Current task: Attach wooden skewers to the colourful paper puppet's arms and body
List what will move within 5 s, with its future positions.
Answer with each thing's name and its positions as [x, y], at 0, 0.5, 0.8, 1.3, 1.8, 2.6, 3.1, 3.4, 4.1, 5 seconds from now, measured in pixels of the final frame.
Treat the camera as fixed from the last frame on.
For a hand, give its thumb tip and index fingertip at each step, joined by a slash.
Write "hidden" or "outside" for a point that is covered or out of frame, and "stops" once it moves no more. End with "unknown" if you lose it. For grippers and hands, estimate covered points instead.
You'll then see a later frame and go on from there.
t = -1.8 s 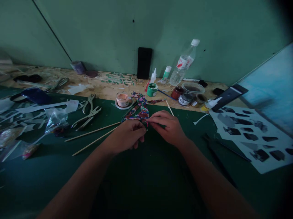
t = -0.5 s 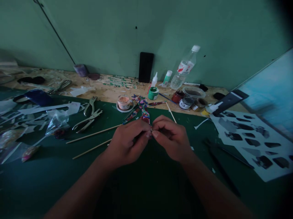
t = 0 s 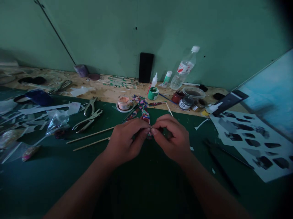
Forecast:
wooden skewer: [93, 144] [94, 139] [94, 136] [96, 131] stops
left hand: [147, 131]/[151, 132] [148, 131]/[151, 130] [147, 131]/[151, 133] [146, 131]/[150, 134] [148, 130]/[151, 132] [152, 136]/[152, 137] [149, 133]/[151, 134] [148, 133]/[151, 134] [149, 133]/[153, 134] [146, 136]/[154, 135]
right hand: [153, 130]/[153, 130] [154, 132]/[153, 132] [154, 133]/[153, 134] [154, 133]/[153, 134] [155, 131]/[151, 129] [158, 132]/[156, 136] [153, 131]/[152, 132] stops

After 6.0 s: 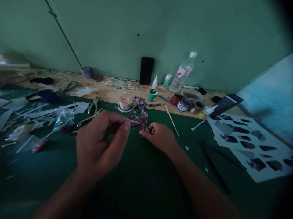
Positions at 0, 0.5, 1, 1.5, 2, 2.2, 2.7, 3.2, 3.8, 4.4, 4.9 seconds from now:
colourful paper puppet: [142, 114] [142, 115] [141, 116] [142, 116] [143, 116] [143, 116] [144, 116] [143, 116] [144, 116] [145, 114] [144, 108]
wooden skewer: hidden [118, 195] [125, 178] [118, 176] [112, 171] [111, 170] [112, 172] [113, 171] [111, 167] [151, 118] [150, 113]
wooden skewer: [99, 130] [99, 130] [99, 130] [99, 130] [99, 130] [99, 130] [99, 130] [99, 130] [99, 130] [95, 128] [105, 123]
left hand: [127, 129]/[126, 129] [137, 144]/[136, 150] [137, 139]/[138, 142] [138, 137]/[138, 141] [137, 138]/[136, 141] [136, 137]/[136, 141] [137, 138]/[136, 141] [136, 137]/[136, 140] [135, 137]/[136, 139] [140, 120]/[140, 111] [147, 123]/[147, 123]
right hand: [142, 130]/[150, 131] [145, 137]/[140, 134] [142, 133]/[138, 133] [142, 134]/[138, 133] [143, 135]/[139, 134] [143, 136]/[138, 135] [144, 133]/[139, 133] [143, 135]/[139, 135] [140, 138]/[140, 137] [146, 127]/[144, 128] [149, 120]/[147, 124]

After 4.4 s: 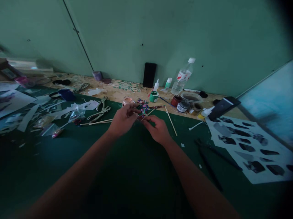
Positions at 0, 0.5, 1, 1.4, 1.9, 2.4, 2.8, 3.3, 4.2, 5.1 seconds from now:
wooden skewer: [148, 114] [148, 110] [146, 112] [146, 112] [144, 112] [143, 111] [140, 111] [139, 111] stops
wooden skewer: [101, 122] [110, 117] [107, 118] [105, 119] [103, 120] [103, 120] [103, 120] [103, 119] [102, 120] [102, 122]
left hand: [138, 115]/[140, 108] [145, 119]/[145, 119] [143, 120]/[145, 120] [143, 121]/[145, 122] [142, 121]/[144, 121] [141, 121]/[144, 121] [140, 119]/[144, 120] stops
right hand: [144, 121]/[143, 123] [147, 116]/[145, 119] [145, 120]/[146, 121] [146, 119]/[147, 122] [144, 120]/[145, 120] stops

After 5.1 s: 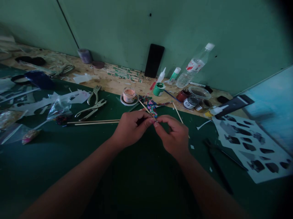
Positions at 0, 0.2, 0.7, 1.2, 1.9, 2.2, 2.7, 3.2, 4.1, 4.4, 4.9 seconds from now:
colourful paper puppet: [151, 106] [151, 106] [151, 106] [151, 107] [152, 108] [153, 110] [152, 109] [154, 109] [154, 116] [152, 119] [151, 127]
wooden skewer: [146, 109] [146, 108] [147, 108] [155, 89] [136, 83] [145, 77] [142, 80] [136, 76] [165, 183] [165, 183] [158, 157]
wooden skewer: [98, 123] [97, 124] [98, 124] [98, 126] [98, 126] [98, 128] [98, 127] [103, 128] [80, 153] stops
left hand: [154, 120]/[153, 122] [154, 119]/[152, 122] [155, 121]/[155, 123] [156, 120]/[156, 121] [152, 115]/[149, 119] [150, 118]/[147, 122] [153, 119]/[150, 122] [154, 119]/[152, 122] [127, 140]/[129, 133] [121, 130]/[122, 130] [126, 142]/[128, 135]
right hand: [156, 123]/[155, 122] [156, 122]/[155, 121] [156, 121]/[155, 123] [156, 122]/[155, 124] [155, 121]/[152, 121] [154, 122]/[151, 124] [152, 122]/[151, 124] [155, 122]/[153, 124] [156, 119]/[160, 128] [147, 142]/[158, 141] [161, 165]/[163, 168]

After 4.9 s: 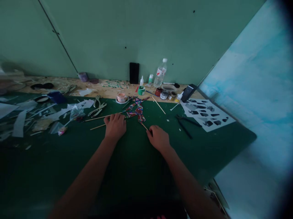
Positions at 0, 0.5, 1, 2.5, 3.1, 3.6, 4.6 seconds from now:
wooden skewer: [146, 127] [152, 148] stops
left hand: [125, 121]/[126, 119] [137, 130]/[141, 125] [137, 131]/[141, 125] [127, 125]/[124, 125] [130, 123]/[125, 116] [132, 123]/[126, 113] [134, 124]/[128, 111]
right hand: [148, 131]/[150, 133] [145, 137]/[145, 133] [146, 137]/[145, 132] [156, 133]/[155, 133] [159, 126]/[155, 127] [157, 128]/[157, 124] [160, 127]/[159, 131]

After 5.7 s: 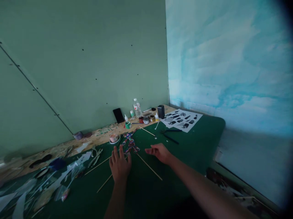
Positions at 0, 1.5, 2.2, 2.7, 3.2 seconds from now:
colourful paper puppet: [131, 142] [131, 142] [131, 142] [124, 137] [121, 123]
wooden skewer: [149, 167] [149, 167] [149, 167] [149, 164] [141, 160]
wooden skewer: [98, 165] [98, 165] [98, 150] [98, 141] [82, 126]
wooden skewer: [106, 182] [106, 182] [106, 182] [104, 180] [106, 168]
wooden skewer: [147, 131] [147, 131] [144, 129] [150, 123] [154, 105]
left hand: [128, 153]/[121, 146] [122, 155]/[123, 160] unknown
right hand: [151, 144]/[156, 151] [147, 150]/[148, 154] [146, 131]/[147, 129] [153, 123]/[152, 124] [160, 107]/[159, 108]

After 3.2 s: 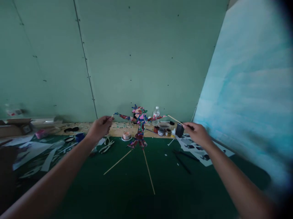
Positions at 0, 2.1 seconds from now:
colourful paper puppet: [141, 127] [152, 130]
wooden skewer: [149, 171] [158, 198]
wooden skewer: [111, 117] [84, 125]
wooden skewer: [118, 162] [132, 206]
wooden skewer: [178, 122] [218, 115]
left hand: [113, 117]/[114, 119] [88, 126]/[90, 123]
right hand: [184, 126]/[182, 126] [219, 130]/[215, 126]

